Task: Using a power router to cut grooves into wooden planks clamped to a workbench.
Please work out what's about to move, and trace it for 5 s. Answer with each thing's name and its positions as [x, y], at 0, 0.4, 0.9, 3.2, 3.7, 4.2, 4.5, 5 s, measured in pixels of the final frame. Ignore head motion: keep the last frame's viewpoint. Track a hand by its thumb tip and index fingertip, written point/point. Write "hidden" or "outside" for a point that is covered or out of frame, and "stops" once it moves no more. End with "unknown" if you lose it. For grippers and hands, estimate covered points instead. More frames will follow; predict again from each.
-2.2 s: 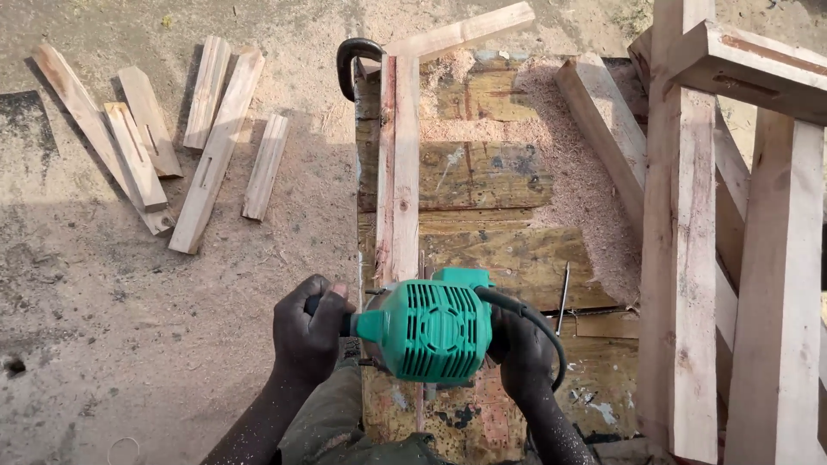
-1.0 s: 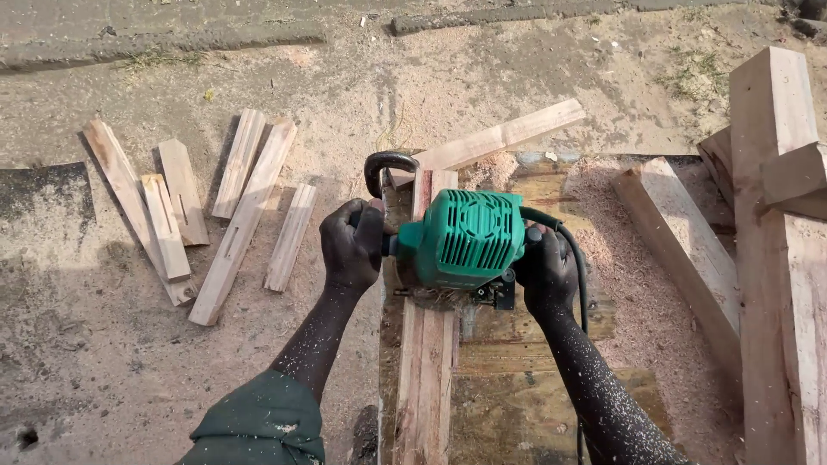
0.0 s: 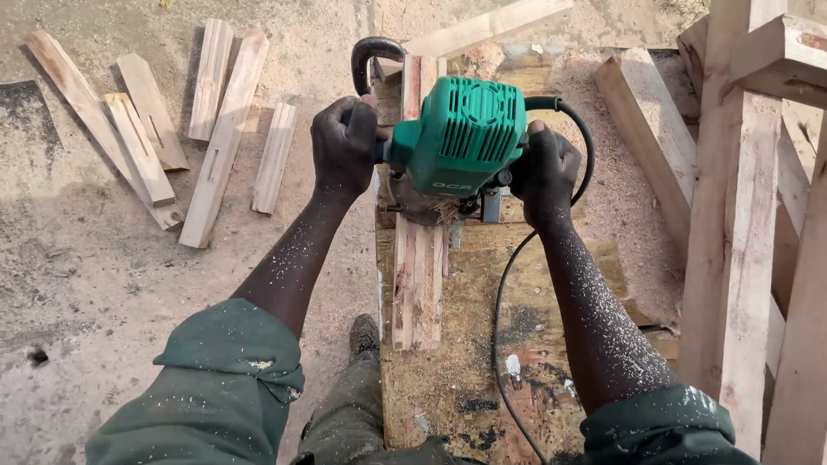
green power router: [459, 145] [450, 429] [449, 180] hidden hidden [514, 444] outside outside
wooden plank with reddish streaks and knots: [419, 226] [419, 226] [419, 226] [443, 233] [425, 238] [423, 216] [418, 210] [418, 210]
left hand: [366, 104]/[365, 138] [347, 379]/[365, 395] [362, 139]/[375, 165] [452, 302]/[452, 245] [453, 263]/[404, 196] [451, 241]/[398, 181] [382, 330]/[398, 325] [367, 436]/outside
right hand: [536, 124]/[535, 160] [533, 393]/[525, 416] [525, 164]/[520, 179] unknown

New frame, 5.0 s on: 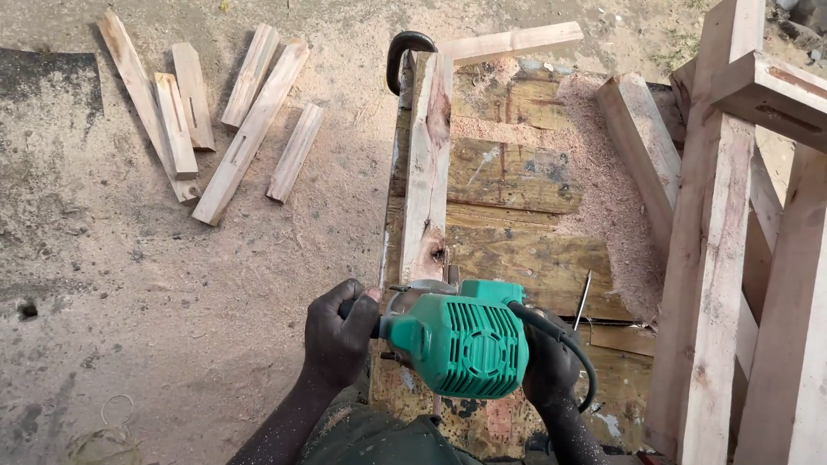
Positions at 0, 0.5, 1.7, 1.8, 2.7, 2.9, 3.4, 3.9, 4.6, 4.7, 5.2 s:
green power router: [459, 342] [451, 323] [466, 1] outside [447, 298] [441, 276] [467, 24] [470, 27] [445, 295] [445, 280] [465, 38]
left hand: [371, 295]/[356, 324] [370, 278]/[354, 304] outside outside [362, 246]/[355, 272] [366, 225]/[367, 248] outside/[409, 5] outside/[411, 13] [367, 248]/[366, 274] [369, 229]/[368, 255] outside/[406, 21]
right hand: [534, 321]/[509, 308] [523, 301]/[498, 292] outside/[526, 15] outside/[528, 1] [523, 284]/[505, 303] [513, 269]/[492, 281] [529, 20]/[534, 47] [527, 21]/[534, 49] [517, 285]/[505, 307] [516, 266]/[505, 287] [527, 33]/[532, 59]

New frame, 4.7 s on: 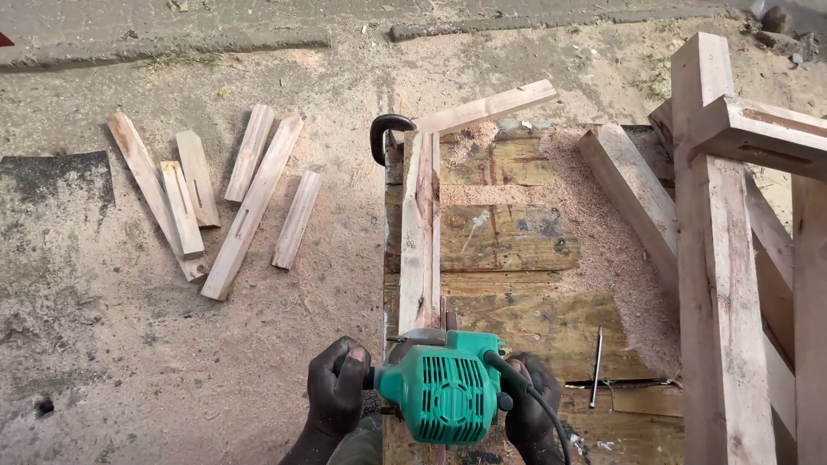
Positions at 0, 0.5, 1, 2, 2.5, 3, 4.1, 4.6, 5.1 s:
green power router: [442, 387] [439, 126] [438, 117] hidden hidden [532, 443] [446, 397] [435, 404] [456, 248]
wooden plank with reddish streaks and knots: [420, 252] [420, 252] [420, 252] [425, 268] [414, 258] [429, 251] [435, 241] stops
left hand: [358, 346]/[360, 372] [376, 98]/[380, 119] [381, 91]/[385, 115] [412, 274]/[442, 272] [472, 260]/[432, 210] [464, 226]/[411, 201] [354, 341]/[366, 372] [355, 342]/[360, 365] [390, 198]/[395, 220]
right hand: [516, 360]/[508, 383] [500, 113]/[508, 136] [496, 101]/[507, 129] unknown

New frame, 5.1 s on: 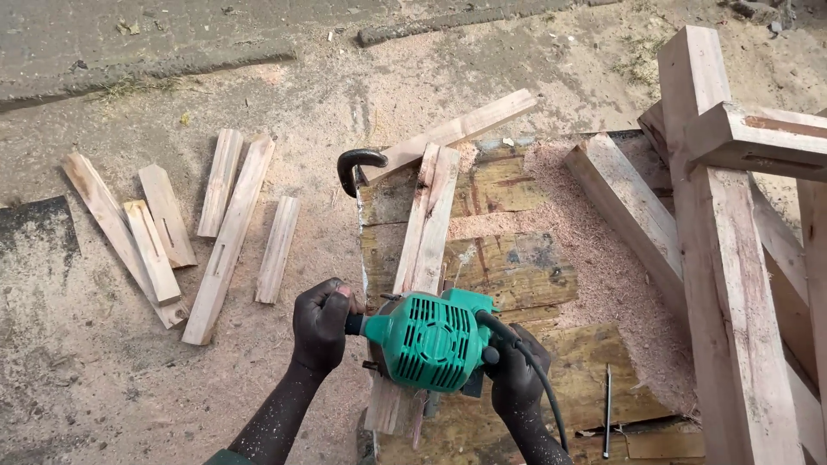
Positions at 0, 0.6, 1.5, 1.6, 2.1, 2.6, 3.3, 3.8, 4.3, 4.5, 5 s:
green power router: [429, 340] [442, 378] [440, 423] [441, 429] outside [410, 287] [395, 118] [408, 364] outside [414, 325] [420, 135]
wooden plank with reddish streaks and knots: [417, 278] [422, 274] [389, 306] stops
left hand: [344, 290]/[354, 313] [453, 236]/[425, 175] [320, 369]/[354, 375] [301, 425]/[336, 443] outside [316, 263]/[329, 290] [326, 87]/[338, 115] [298, 337]/[321, 361] [304, 462]/outside [322, 285]/[336, 306] [349, 99]/[362, 131]
right hand: [506, 333]/[484, 318] [515, 358]/[522, 387] [511, 396]/[503, 403] [513, 399]/[516, 430] outside [480, 264]/[478, 272] [452, 98]/[457, 129] [488, 332]/[500, 361] [503, 456]/outside [494, 309]/[482, 323] [481, 123]/[483, 145]

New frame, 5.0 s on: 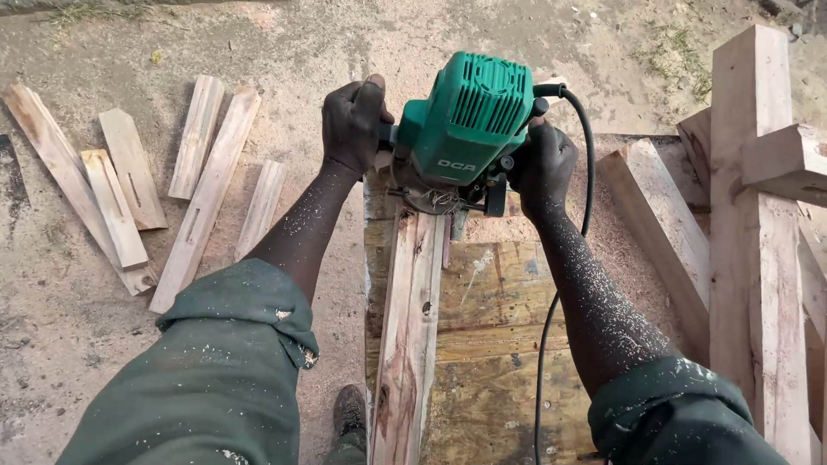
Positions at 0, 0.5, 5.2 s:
green power router: [463, 132] [446, 435] outside
pale wooden block with mortise slots: [788, 163] [788, 163] [407, 311]
left hand: [380, 77]/[390, 118] [328, 403]/[339, 430] outside
right hand: [538, 123]/[535, 150] [533, 410]/[536, 439] outside

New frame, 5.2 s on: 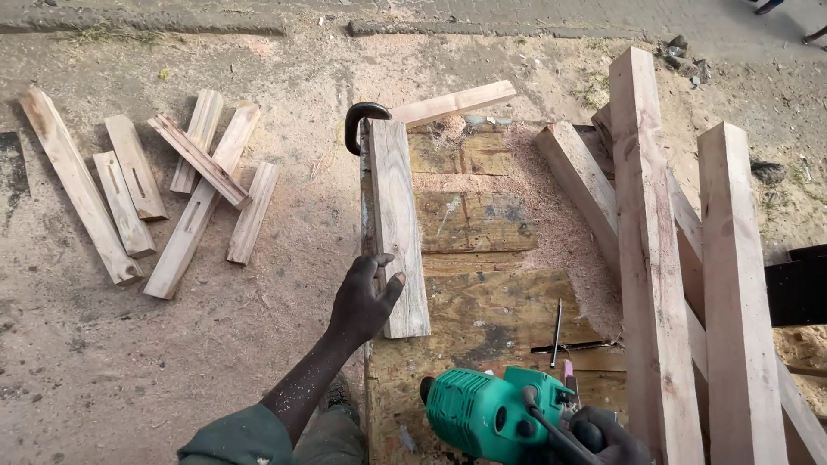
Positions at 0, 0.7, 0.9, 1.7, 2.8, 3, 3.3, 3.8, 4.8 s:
green power router: [491, 413] [453, 352] [451, 328] [451, 341] [420, 81] [419, 62] [419, 91] [446, 304] [420, 76]
left hand: [399, 278]/[390, 260] [360, 323]/[348, 357] [361, 303]/[352, 334] [366, 308]/[379, 336] [362, 54]/[368, 78] [362, 34]/[368, 56] [359, 61]/[366, 83] [362, 272]/[361, 300] [366, 43]/[371, 70]
right hand: [549, 429]/[566, 435] [512, 325]/[496, 308] [509, 307]/[498, 330] [504, 310]/[504, 327] [465, 67]/[473, 89] [461, 48]/[465, 70] [462, 72]/[465, 94] [492, 285]/[480, 276] [466, 63]/[472, 87]

